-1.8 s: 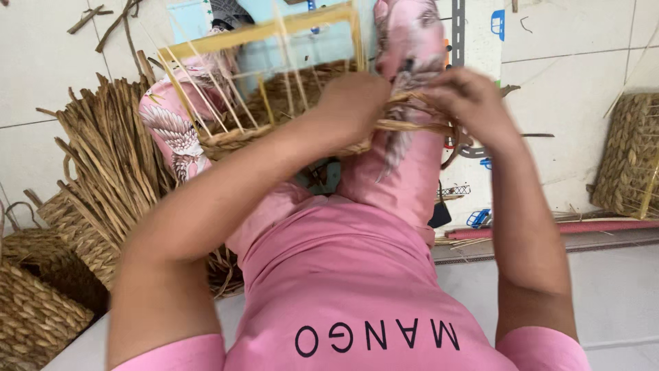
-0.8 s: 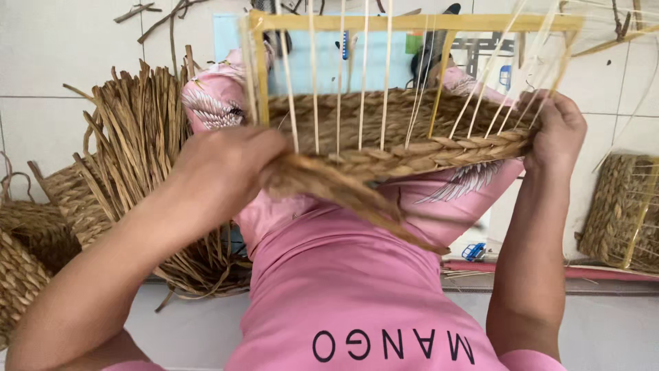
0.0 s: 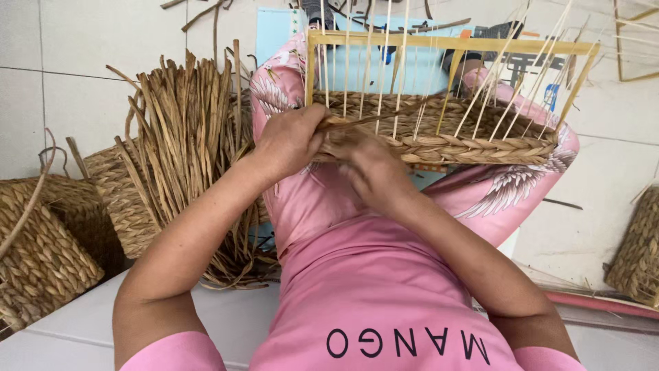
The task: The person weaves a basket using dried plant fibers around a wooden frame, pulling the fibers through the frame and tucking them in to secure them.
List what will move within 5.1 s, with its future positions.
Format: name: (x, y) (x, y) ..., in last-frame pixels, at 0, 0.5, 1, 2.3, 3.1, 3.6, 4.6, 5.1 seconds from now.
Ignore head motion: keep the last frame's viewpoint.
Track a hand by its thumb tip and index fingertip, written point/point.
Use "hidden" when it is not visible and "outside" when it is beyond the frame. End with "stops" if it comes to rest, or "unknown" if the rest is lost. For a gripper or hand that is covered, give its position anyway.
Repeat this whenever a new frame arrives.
bunch of dried fiber weaving strands: (355, 129) (364, 153) (364, 153) (409, 161) (398, 153) (383, 173) (402, 151) (403, 144)
left hand: (322, 132)/(321, 120) (332, 148)/(322, 141) (327, 137)/(327, 130) (336, 126)/(342, 104) (338, 138)/(333, 130) (345, 133)/(341, 131) (354, 138)/(350, 132) (360, 130)/(360, 124)
right hand: (349, 169)/(345, 154) (336, 119)/(332, 104) (351, 144)/(342, 142) (351, 172)/(360, 155) (364, 124)/(355, 129) (380, 147)/(384, 140) (370, 146)/(368, 142) (391, 156)/(374, 159)

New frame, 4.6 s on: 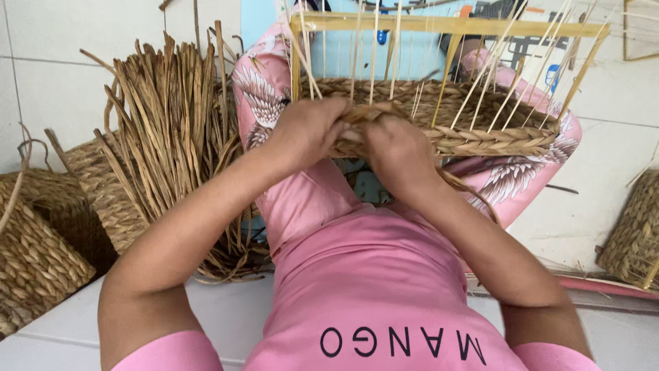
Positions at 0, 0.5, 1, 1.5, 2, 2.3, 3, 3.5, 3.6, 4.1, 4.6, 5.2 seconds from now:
partly woven basket with wooden frame: (435, 96) (433, 93) (432, 92) (429, 92) (427, 93) (431, 92) (428, 92) (427, 93) (426, 93) (420, 93) (424, 93) (429, 92)
bunch of dried fiber weaving strands: (396, 139) (398, 131) (389, 159) (403, 135) (419, 116) (402, 148) (431, 165) (429, 115) (421, 114) (420, 152) (424, 167) (425, 161)
left hand: (346, 126)/(342, 119) (352, 117)/(353, 111) (352, 120)/(345, 114) (365, 126)/(360, 121) (360, 124)/(355, 118) (362, 123)/(363, 115) (374, 118)/(379, 113) (377, 131)/(374, 122) (376, 124)/(372, 117) (373, 125)/(375, 119) (187, 64)/(192, 63) (191, 124)/(182, 116)
right hand: (363, 134)/(361, 129) (385, 143)/(368, 148) (382, 144)/(396, 142) (388, 127)/(388, 125) (396, 104)/(380, 113) (406, 135)/(396, 119) (385, 150)/(383, 147) (385, 126)/(384, 117) (395, 131)/(387, 126) (402, 130)/(407, 122) (416, 134)/(435, 130) (426, 145)/(437, 138)

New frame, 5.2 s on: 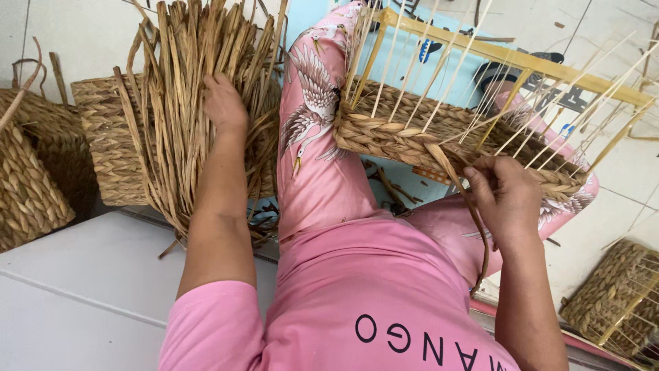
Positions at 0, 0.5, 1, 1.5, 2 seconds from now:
single long dried fiber strand: hidden (209, 102) (306, 124) (504, 166) (526, 206)
left hand: (223, 91)/(216, 81) (212, 77)/(211, 73) outside (388, 118)/(390, 108) (436, 168)/(436, 165)
right hand: (469, 171)/(481, 167) (471, 176)/(480, 170) (472, 166)/(469, 166) (569, 185)/(551, 186) (444, 184)/(453, 167)

